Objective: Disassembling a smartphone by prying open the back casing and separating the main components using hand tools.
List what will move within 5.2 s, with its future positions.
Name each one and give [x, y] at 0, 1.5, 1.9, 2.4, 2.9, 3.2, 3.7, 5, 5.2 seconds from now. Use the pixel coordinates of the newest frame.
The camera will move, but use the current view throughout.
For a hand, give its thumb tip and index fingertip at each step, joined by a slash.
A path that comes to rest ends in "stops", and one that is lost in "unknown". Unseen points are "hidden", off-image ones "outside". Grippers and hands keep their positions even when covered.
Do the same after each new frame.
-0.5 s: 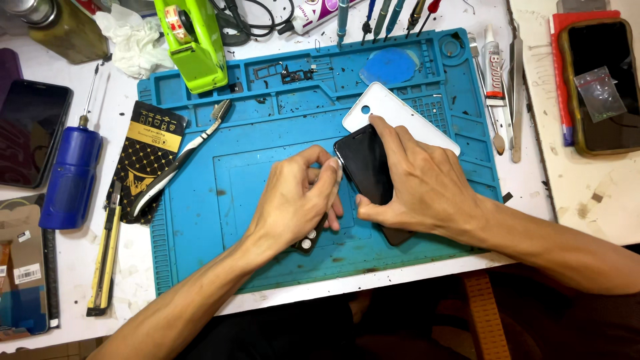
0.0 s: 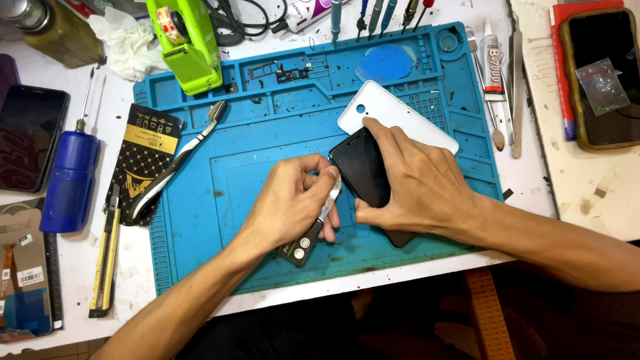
black smartphone: [372, 184] [374, 177] [376, 176] [398, 182] [364, 182] [364, 177] [372, 180] [379, 196] [376, 194]
flat metal pry tool with black label: [315, 222] [315, 221] [315, 218] [286, 184] [269, 179] stops
left hand: [339, 169]/[333, 197] [336, 171]/[333, 202] [337, 164]/[333, 199] [299, 130]/[293, 164] [364, 213]/[345, 148] [369, 223]/[353, 142] [376, 230]/[353, 147] [387, 236]/[367, 180] [379, 234]/[364, 180]
right hand: [357, 203]/[367, 117] [360, 196]/[359, 108] [362, 193]/[362, 109] [390, 188]/[349, 126] [373, 202]/[351, 110] [369, 195]/[349, 105] [380, 212]/[354, 111] [398, 214]/[366, 131] [390, 212]/[363, 128]

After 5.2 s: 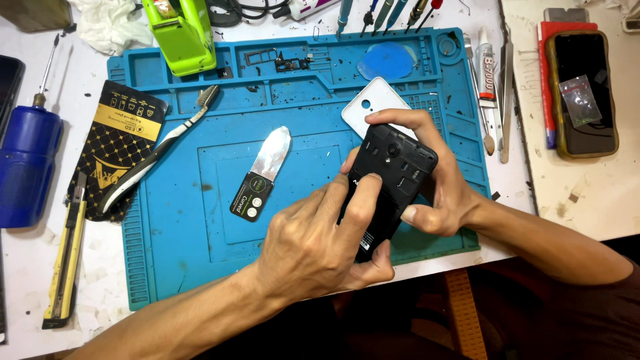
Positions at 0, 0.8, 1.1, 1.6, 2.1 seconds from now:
black smartphone: [384, 192] [373, 192] [372, 194] [373, 199] [372, 191]
left hand: [382, 234]/[372, 177] [370, 214]/[368, 167] [372, 214]/[366, 168] [376, 213]/[363, 168] [372, 214]/[371, 174]
right hand: [402, 211]/[371, 123] [386, 203]/[360, 129] [388, 201]/[357, 130] [389, 201]/[361, 141] [395, 202]/[353, 130]

